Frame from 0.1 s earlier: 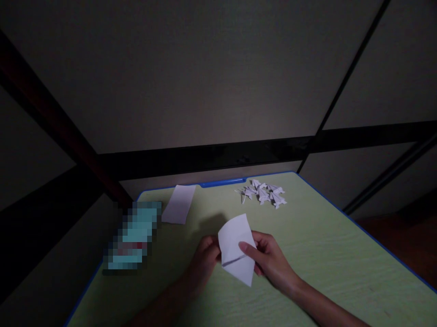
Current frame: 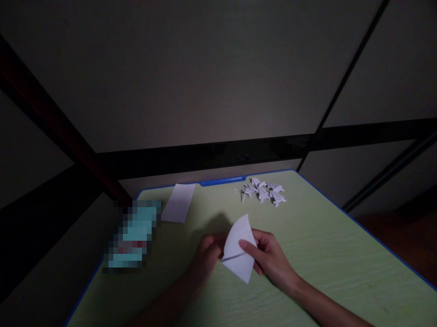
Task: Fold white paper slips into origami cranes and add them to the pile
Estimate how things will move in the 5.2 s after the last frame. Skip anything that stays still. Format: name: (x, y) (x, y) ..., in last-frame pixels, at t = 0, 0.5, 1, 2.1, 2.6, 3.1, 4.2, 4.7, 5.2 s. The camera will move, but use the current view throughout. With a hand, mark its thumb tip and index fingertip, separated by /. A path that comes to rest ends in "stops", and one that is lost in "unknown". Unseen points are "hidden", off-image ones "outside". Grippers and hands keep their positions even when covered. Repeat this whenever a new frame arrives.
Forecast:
white folded paper slip: (240, 250) (242, 256) (243, 253) (243, 259) (243, 256) (243, 259) (249, 255) (247, 265) (243, 265)
left hand: (231, 240)/(232, 248) (237, 240)/(230, 257) (235, 238)/(233, 255) (233, 252)/(229, 263) (236, 246)/(234, 254) (233, 249)/(234, 253) (239, 249)/(238, 261) (243, 256)/(246, 258) (238, 248)/(238, 261)
right hand: (238, 240)/(239, 251) (236, 248)/(240, 255) (238, 241)/(241, 252) (237, 250)/(240, 252) (238, 241)/(240, 247) (247, 251)/(237, 247) (248, 242)/(245, 240) (243, 250)/(239, 251) (244, 252)/(234, 253)

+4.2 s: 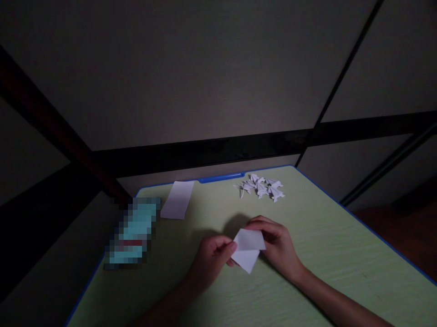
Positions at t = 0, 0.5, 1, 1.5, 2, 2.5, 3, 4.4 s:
white folded paper slip: (248, 249) (246, 258) (242, 258) (236, 249) (239, 255) (240, 260) (240, 263) (235, 253)
left hand: (238, 244)/(237, 255) (243, 250)/(245, 252) (237, 242)/(238, 255) (227, 235)/(234, 238) (229, 242)/(237, 247) (232, 244)/(239, 253) (233, 243)/(235, 250) (219, 240)/(228, 242)
right hand: (247, 236)/(244, 234) (243, 244)/(238, 245) (243, 246)/(234, 247) (246, 246)/(230, 240) (240, 243)/(244, 248) (240, 247)/(246, 253) (242, 250)/(256, 260) (247, 238)/(242, 244)

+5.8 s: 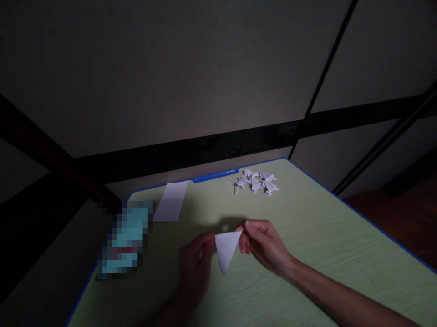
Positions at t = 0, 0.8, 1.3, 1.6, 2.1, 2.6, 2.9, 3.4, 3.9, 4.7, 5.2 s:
white folded paper slip: (227, 249) (235, 257) (232, 260) (224, 250) (227, 242) (228, 241) (226, 236) (232, 243) (231, 245) (224, 253) (227, 244)
left hand: (211, 240)/(220, 239) (227, 241)/(234, 243) (233, 243)/(230, 241) (225, 235)/(222, 235) (235, 248)/(232, 238) (234, 243)/(232, 234) (227, 236)/(228, 234) (232, 239)/(230, 247) (225, 232)/(219, 251) (230, 239)/(231, 240) (224, 231)/(219, 245)
right hand: (245, 222)/(238, 238) (231, 240)/(242, 249) (230, 242)/(235, 242) (233, 239)/(238, 244) (234, 231)/(239, 238) (235, 231)/(244, 239) (234, 233)/(244, 238) (233, 232)/(240, 240) (232, 233)/(240, 243) (232, 256)/(228, 230) (237, 247)/(236, 222)

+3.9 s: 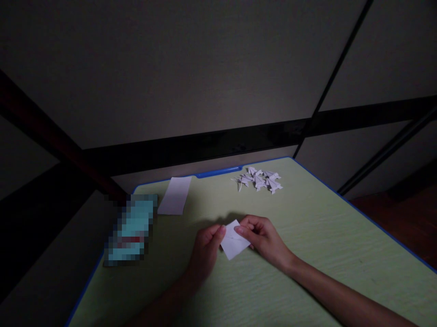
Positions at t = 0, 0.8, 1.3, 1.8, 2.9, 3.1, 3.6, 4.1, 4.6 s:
white folded paper slip: (234, 240) (227, 247) (231, 238) (230, 238) (225, 232) (227, 234) (230, 233) (235, 239) (234, 239)
left hand: (228, 226)/(223, 245) (233, 234)/(234, 235) (228, 226)/(222, 239) (221, 223)/(220, 230) (229, 227)/(232, 230) (231, 229)/(233, 232) (231, 229)/(233, 233) (234, 236)/(231, 246) (237, 236)/(233, 247)
right hand: (236, 227)/(243, 238) (235, 250)/(231, 225) (240, 241)/(240, 217) (242, 240)/(240, 214) (239, 237)/(235, 231) (238, 243)/(235, 240) (237, 228)/(237, 232) (238, 224)/(244, 232) (238, 226)/(243, 232)

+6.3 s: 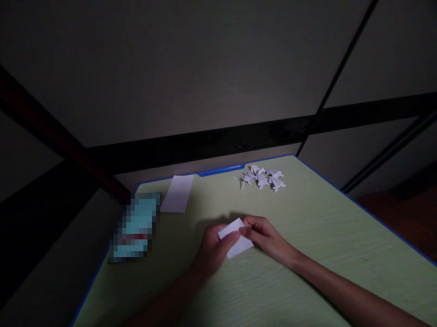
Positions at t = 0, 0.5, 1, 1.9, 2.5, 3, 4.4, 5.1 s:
left hand: (241, 232)/(236, 240) (236, 225)/(237, 233) (239, 231)/(241, 235) (243, 246)/(238, 248) (238, 243)/(237, 244) (241, 234)/(243, 233) (241, 234)/(244, 230) (242, 233)/(243, 237)
right hand: (238, 229)/(250, 238) (243, 222)/(253, 237) (239, 227)/(244, 238) (244, 248)/(250, 253) (254, 251)/(250, 246) (244, 239)/(246, 225) (246, 234)/(246, 233) (246, 231)/(241, 234)

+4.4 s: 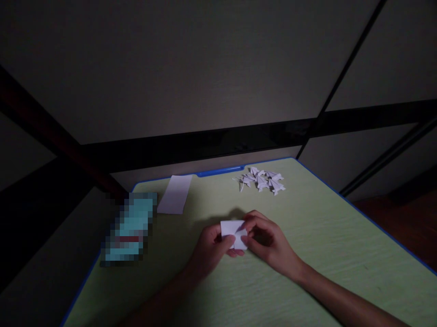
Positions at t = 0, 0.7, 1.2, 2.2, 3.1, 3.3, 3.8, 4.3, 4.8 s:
left hand: (238, 238)/(242, 233) (240, 237)/(241, 241) (238, 236)/(242, 237) (242, 239)/(243, 238) (236, 233)/(236, 237) (232, 226)/(236, 236) (238, 235)/(238, 242) (237, 236)/(237, 244) (244, 247)/(245, 251)
right hand: (244, 238)/(244, 237) (244, 236)/(239, 238) (246, 242)/(240, 248) (246, 246)/(239, 253) (236, 240)/(244, 251) (238, 239)/(246, 250) (238, 242)/(247, 251) (243, 233)/(247, 247) (243, 248)/(247, 260)

